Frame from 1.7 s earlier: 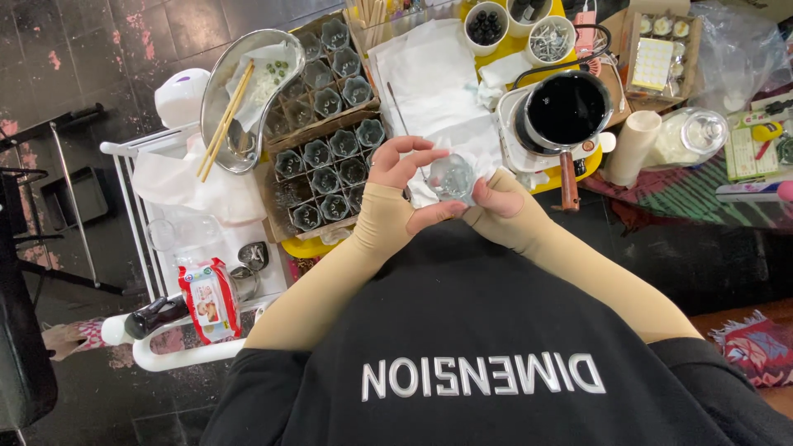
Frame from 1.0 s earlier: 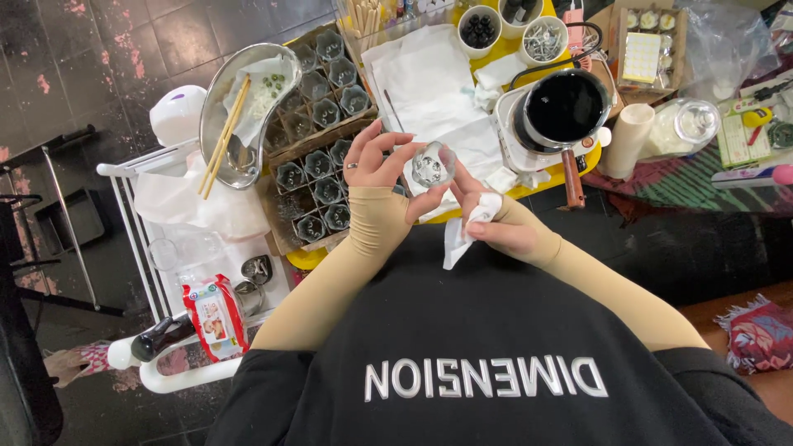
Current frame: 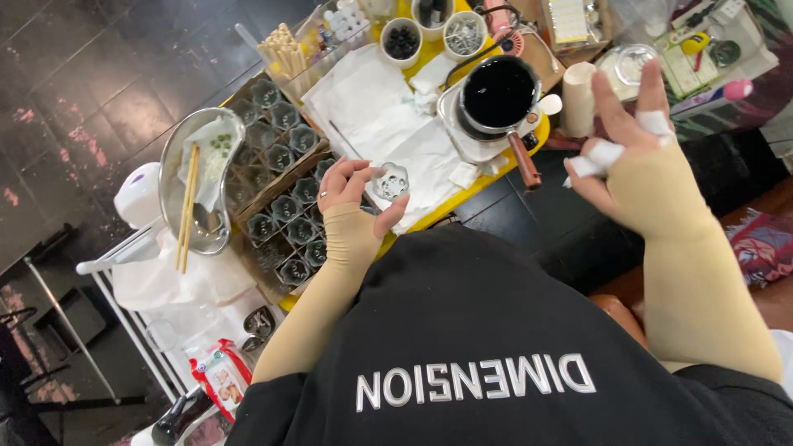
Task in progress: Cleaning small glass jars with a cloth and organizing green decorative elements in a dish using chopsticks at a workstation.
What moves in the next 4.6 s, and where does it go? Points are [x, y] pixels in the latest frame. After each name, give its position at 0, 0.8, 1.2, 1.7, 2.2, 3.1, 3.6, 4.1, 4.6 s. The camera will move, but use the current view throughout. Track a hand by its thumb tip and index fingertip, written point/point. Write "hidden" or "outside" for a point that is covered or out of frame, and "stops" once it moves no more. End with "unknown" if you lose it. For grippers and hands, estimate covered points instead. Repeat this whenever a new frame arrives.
small faceted glass jar: [390, 183] [395, 178] [409, 194] [397, 194] [407, 208] [413, 232] [429, 228] [396, 214] [293, 242]
small white wiping cloth: [600, 157] [573, 137] [668, 129] [414, 184] [403, 186] [431, 213] [430, 224] [402, 219] [398, 229]
left hand: [405, 203]/[382, 177] [414, 194]/[392, 170] [420, 219]/[405, 178] [413, 215]/[383, 177] [420, 239]/[397, 194] [411, 263]/[399, 218] [419, 250]/[406, 216] [394, 242]/[374, 206] [308, 253]/[275, 243]
right hand: [573, 167]/[583, 135] [562, 162]/[558, 154] [703, 117]/[661, 120] [417, 191]/[390, 150] [424, 149]/[363, 161] [427, 198]/[398, 203] [415, 183]/[390, 214] [408, 209]/[380, 215] [396, 235]/[384, 241]

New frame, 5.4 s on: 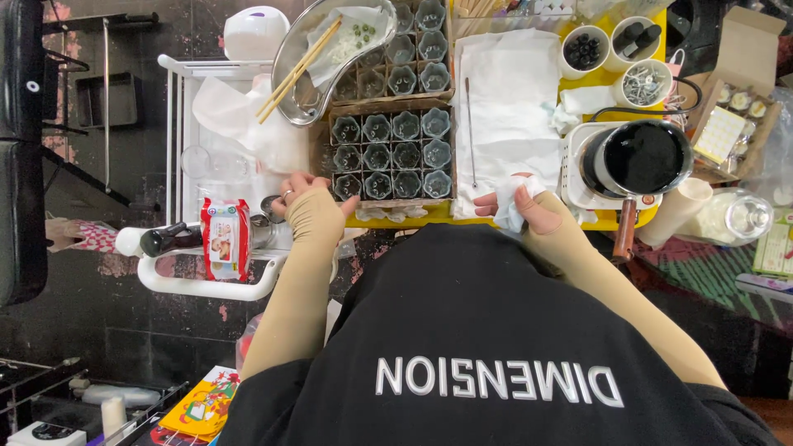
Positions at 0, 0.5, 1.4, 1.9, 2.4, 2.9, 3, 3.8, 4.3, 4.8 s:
small faceted glass jar: [347, 186] [345, 184] [339, 182] [429, 187] [482, 192] [410, 171] [369, 174] [373, 192] stops
small white wiping cloth: [511, 206] [510, 208] [518, 213] [520, 179] [513, 198] [512, 194] [524, 185] [520, 161] hidden hidden
large white tissue: [223, 109] [223, 109] [223, 109] [223, 109] [223, 109] [223, 109] [223, 109] [223, 109] [131, 80] [492, 176]
left hand: [356, 203]/[327, 186] [358, 199]/[332, 181] [355, 192]/[323, 178] [422, 190]/[437, 177] [507, 213]/[498, 194] [431, 187]/[414, 157] [391, 191]/[369, 163] [289, 158]/[271, 146] [128, 115]/[74, 102] [493, 213]/[518, 193]
right hand: [523, 183]/[488, 198] [519, 185]/[484, 204] [522, 194]/[494, 200] [527, 180]/[521, 148] [522, 185]/[510, 180] [518, 179]/[501, 179] [520, 192]/[525, 170] [495, 203]/[506, 175] [485, 196]/[490, 175] [484, 198]/[482, 165]

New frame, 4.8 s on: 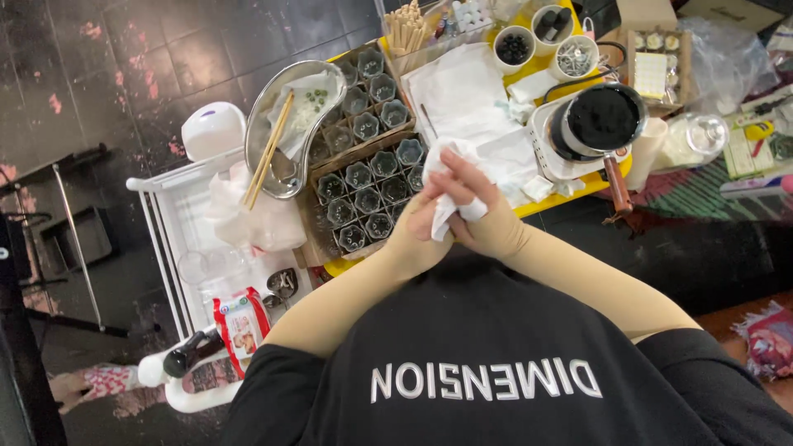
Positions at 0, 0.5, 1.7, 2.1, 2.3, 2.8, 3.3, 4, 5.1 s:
large white tissue: [446, 186] [524, 182] [498, 224] [453, 224] [442, 215] [409, 223] [347, 251] [334, 255] [344, 247]
left hand: [461, 216]/[475, 192] [492, 208]/[513, 191] [473, 204]/[481, 189] [453, 248]/[471, 241] [442, 239]/[449, 236] [417, 228]/[420, 203] [347, 254]/[342, 242] [344, 266]/[333, 264] [263, 191]/[240, 172]
right hand: [449, 205]/[434, 178] [523, 187]/[517, 165] [493, 232]/[490, 182] [462, 240]/[443, 225] [451, 246]/[435, 211] [424, 212]/[434, 201] [444, 198]/[443, 181] [459, 200]/[456, 196] [474, 202]/[469, 201]

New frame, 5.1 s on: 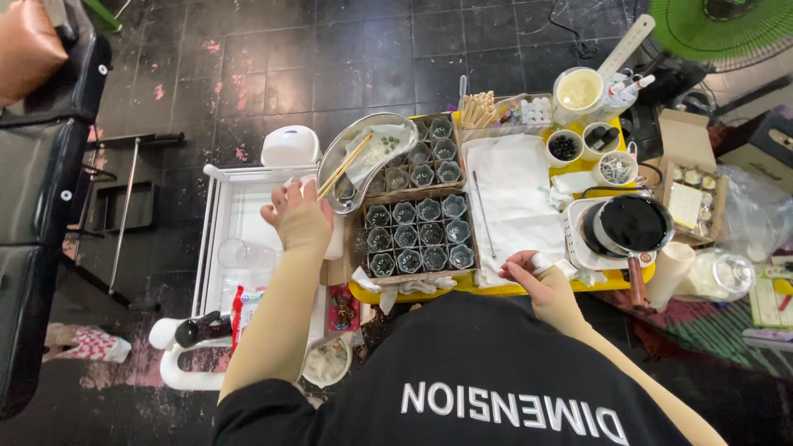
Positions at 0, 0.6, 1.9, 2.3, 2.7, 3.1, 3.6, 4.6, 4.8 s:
pair of wooden chopsticks: [343, 166] [345, 166] [595, 236] [596, 240] [709, 241] [790, 233] [753, 236] [692, 225] [691, 225]
steel kidney dish with paper liner: [361, 156] [361, 156] [368, 153] [363, 152] [357, 148] [361, 161] [424, 191] [462, 203] [463, 203]
left hand: [325, 205]/[312, 184] [323, 201]/[316, 199] [366, 203]/[367, 204] [343, 189]/[337, 189] [351, 200]/[341, 194] [361, 215]/[352, 205] [415, 249]/[412, 221] [451, 256]/[451, 233] [451, 256]/[451, 235]
right hand: [513, 268]/[508, 266] [516, 269]/[511, 268] [591, 226]/[587, 232] [574, 231]/[583, 241] [769, 242]/[718, 259] outside [751, 223]/[749, 227] [768, 208]/[731, 224] [774, 212]/[736, 226]

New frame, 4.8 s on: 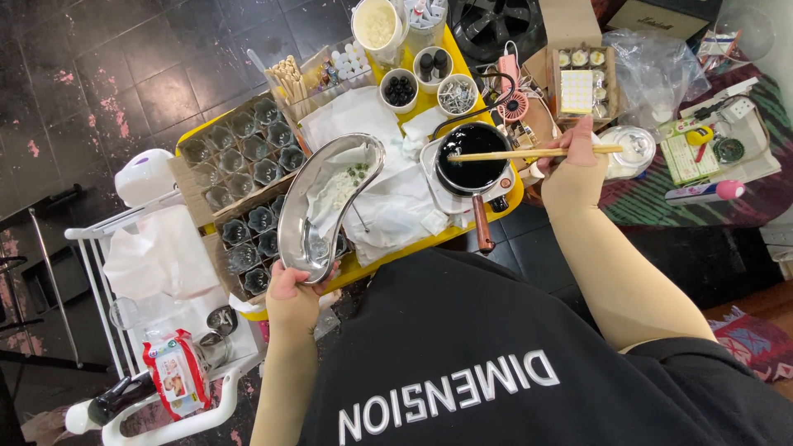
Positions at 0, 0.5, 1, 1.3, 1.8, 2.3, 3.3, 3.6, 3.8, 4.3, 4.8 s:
pair of wooden chopsticks: [535, 154] [559, 140] [564, 140] [563, 139] [564, 139] [544, 166] [549, 150] [563, 142] stops
steel kidney dish with paper liner: [322, 202] [327, 204] [330, 205] [333, 202] [337, 196] [338, 201] [338, 200] [341, 200] stops
left hand: [302, 275]/[301, 251] [305, 274]/[307, 251] [307, 272]/[310, 249] [311, 269]/[312, 246] [313, 265]/[315, 239] [311, 270]/[311, 251] [313, 267]/[313, 243] stops
right hand: [595, 120]/[569, 144] [633, 108]/[600, 134] [637, 111]/[603, 135] [636, 108]/[603, 133] [635, 103]/[602, 131] [531, 164]/[537, 164] [611, 113]/[583, 133] [632, 102]/[602, 124] stops

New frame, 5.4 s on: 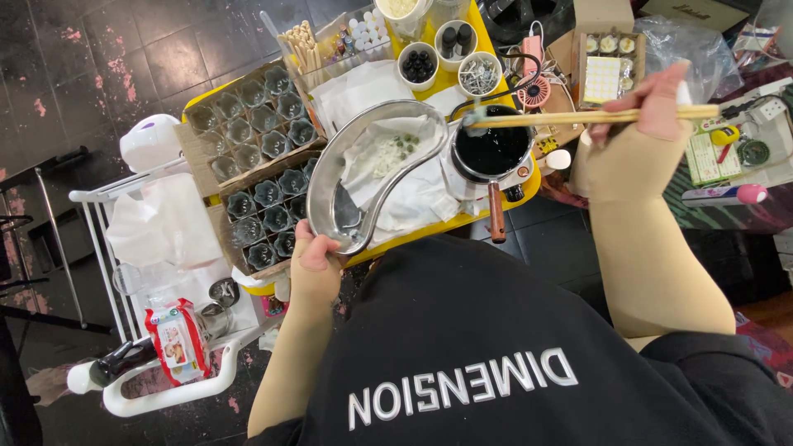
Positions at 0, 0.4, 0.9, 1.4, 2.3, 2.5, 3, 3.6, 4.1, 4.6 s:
pair of wooden chopsticks: [592, 116] [478, 139] [482, 189] [485, 182] [477, 187] [476, 194] [466, 205] [492, 197] [471, 210] [480, 212]
steel kidney dish with paper liner: [364, 167] [378, 173] [385, 179] [389, 181] [394, 184] [395, 182] stops
small green succulent-shaped piece: [475, 120] [385, 177] [377, 186] [377, 186] [377, 186] [377, 186] [385, 188] [393, 184] stops
left hand: [330, 243]/[329, 220] [337, 251]/[338, 224] [339, 256]/[342, 235] [344, 256]/[342, 234] [351, 257]/[348, 234] [352, 255]/[350, 234] [353, 253]/[350, 232] [344, 247]/[344, 219] stops
right hand: [690, 70]/[643, 94] [506, 88]/[493, 115] [486, 176]/[489, 191] [496, 174]/[494, 179] [474, 193]/[477, 193] [472, 196]/[477, 200] [470, 201]/[471, 206] [494, 197]/[490, 206] [476, 213]/[476, 216] [487, 211]/[488, 217]

